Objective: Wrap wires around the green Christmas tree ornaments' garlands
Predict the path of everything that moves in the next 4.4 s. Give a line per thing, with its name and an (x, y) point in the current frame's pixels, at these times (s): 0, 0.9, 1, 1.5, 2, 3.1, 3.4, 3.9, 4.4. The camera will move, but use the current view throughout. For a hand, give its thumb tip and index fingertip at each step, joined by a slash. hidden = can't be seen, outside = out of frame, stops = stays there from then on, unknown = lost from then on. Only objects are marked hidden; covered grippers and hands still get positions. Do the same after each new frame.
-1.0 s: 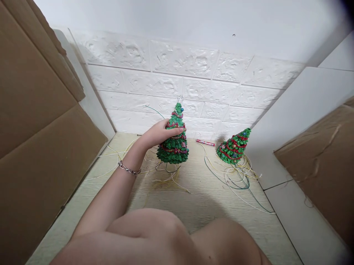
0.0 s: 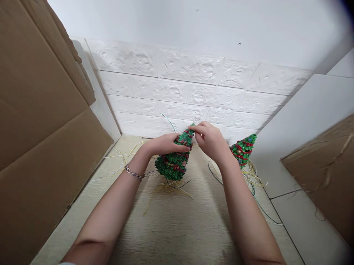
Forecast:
green Christmas tree ornament with clear star: (177, 153) (184, 173) (186, 173) (189, 157) (182, 150) (173, 145) (182, 154) stops
thin green wire: (170, 124) (169, 225) (174, 229) (185, 125) (198, 145) (205, 127) (204, 124) (204, 126) (203, 130)
left hand: (190, 150)/(188, 146) (187, 169)/(203, 158) (184, 171)/(203, 157) (206, 154)/(205, 142) (193, 136)/(197, 131) (184, 133)/(186, 127) (194, 143)/(194, 139) stops
right hand: (197, 132)/(186, 130) (205, 135)/(195, 138) (201, 134)/(196, 139) (191, 128)/(201, 136) (200, 143)/(200, 149) (213, 146)/(210, 144) (197, 127)/(197, 127) (192, 125)/(192, 129) (193, 129)/(188, 134)

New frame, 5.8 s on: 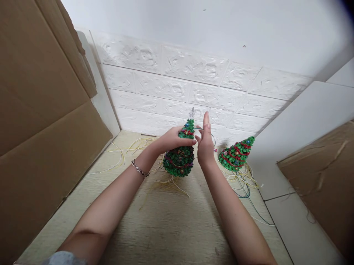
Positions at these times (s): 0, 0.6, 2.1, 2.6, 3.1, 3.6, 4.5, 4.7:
green Christmas tree ornament with clear star: (181, 152) (184, 149) (183, 150) (183, 154) (182, 145) (182, 145) (181, 148) (179, 143)
thin green wire: (211, 135) (207, 130) (198, 130) (221, 136) (200, 123) (196, 122) (194, 127) (196, 120)
left hand: (197, 143)/(196, 138) (197, 138)/(197, 134) (198, 141)/(195, 137) (199, 145)/(196, 142) (195, 135)/(191, 131) (196, 133)/(189, 131) (197, 138)/(191, 136) (194, 131)/(187, 129)
right hand: (206, 124)/(206, 110) (195, 125)/(187, 118) (202, 120)/(190, 116) (202, 122)/(196, 109) (191, 123)/(183, 126) (202, 124)/(199, 125) (195, 129)/(193, 129) (202, 127)/(203, 120)

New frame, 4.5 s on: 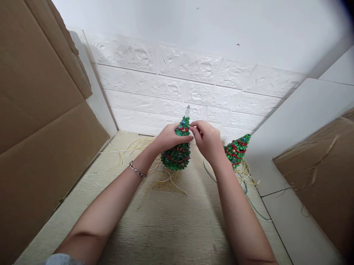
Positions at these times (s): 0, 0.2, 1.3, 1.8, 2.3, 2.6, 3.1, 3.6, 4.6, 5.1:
thin green wire: (191, 127) (192, 119) (195, 123) (192, 126) (191, 129) (194, 124) (191, 128) hidden hidden hidden
left hand: (194, 137)/(188, 135) (190, 130)/(183, 128) (192, 135)/(185, 132) (193, 138)/(187, 136) (194, 139)/(188, 137) (193, 138)/(187, 134) (193, 139)/(187, 137) (188, 130)/(183, 127) (194, 139)/(189, 136) (193, 140)/(189, 137)
right hand: (191, 128)/(189, 128) (198, 126)/(199, 119) (205, 125)/(201, 129) (194, 129)/(191, 128) (193, 129)/(190, 132) (201, 124)/(198, 126) (193, 126)/(188, 130) (195, 126)/(192, 123) (193, 127)/(190, 129) (193, 127)/(190, 128)

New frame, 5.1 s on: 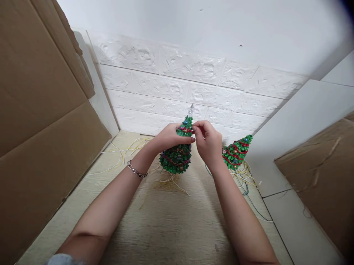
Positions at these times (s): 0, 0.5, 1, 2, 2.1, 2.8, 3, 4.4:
green Christmas tree ornament with clear star: (179, 149) (165, 124) (160, 120) (154, 116) (154, 117) (169, 146) (167, 150) (167, 159)
thin yellow wire: hidden hidden hidden (177, 167) (176, 167) (203, 143) (214, 135) (193, 136)
left hand: (195, 140)/(191, 137) (162, 99)/(161, 106) (150, 94)/(150, 103) (151, 94)/(147, 101) (153, 95)/(148, 102) (183, 132)/(185, 127) (183, 137)/(185, 131) (166, 143)/(181, 141)

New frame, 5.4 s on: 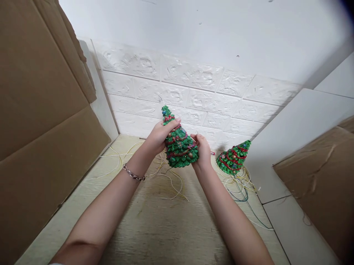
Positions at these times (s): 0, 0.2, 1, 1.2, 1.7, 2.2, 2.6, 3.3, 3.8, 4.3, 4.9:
green Christmas tree ornament with clear star: (177, 141) (184, 141) (186, 143) (180, 142) (178, 143) (179, 144) (179, 144) (177, 142) (173, 138) stops
thin yellow wire: (191, 138) (199, 136) (198, 136) (195, 134) (188, 136) (190, 139) (190, 137) (194, 170) (189, 137) (187, 131) (187, 137)
left hand: (181, 118)/(178, 125) (179, 118)/(184, 125) (188, 124)/(183, 128) (185, 123)/(181, 128) (182, 125)/(180, 129) (177, 123)/(180, 132) (182, 124)/(180, 132) (185, 124)/(180, 132) (173, 114)/(173, 125) (174, 115)/(174, 126) (177, 118)/(174, 129)

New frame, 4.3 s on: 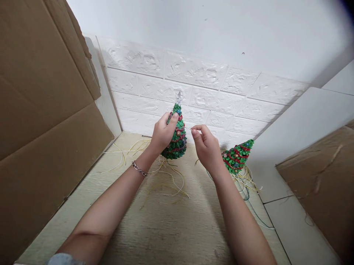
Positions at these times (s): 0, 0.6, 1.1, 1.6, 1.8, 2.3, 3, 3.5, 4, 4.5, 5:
green Christmas tree ornament with clear star: (176, 135) (176, 136) (179, 138) (175, 135) (179, 139) (177, 135) (177, 137) (180, 141) (175, 137) (175, 138) (177, 132)
left hand: (177, 113)/(177, 123) (180, 116)/(176, 127) (184, 118)/(181, 128) (179, 115)/(177, 125) (186, 120)/(182, 129) (183, 116)/(180, 125) (182, 115)/(180, 126) (186, 119)/(182, 130) (173, 108)/(176, 122) (167, 105)/(173, 119) (178, 111)/(177, 119)
right hand: (193, 131)/(189, 135) (193, 136)/(193, 140) (189, 137)/(191, 132) (194, 133)/(193, 136) (190, 136)/(189, 138) (197, 134)/(198, 138) (198, 138)/(195, 141) (193, 132)/(189, 133) (184, 143)/(186, 124) (175, 150)/(175, 135) (172, 146)/(185, 130)

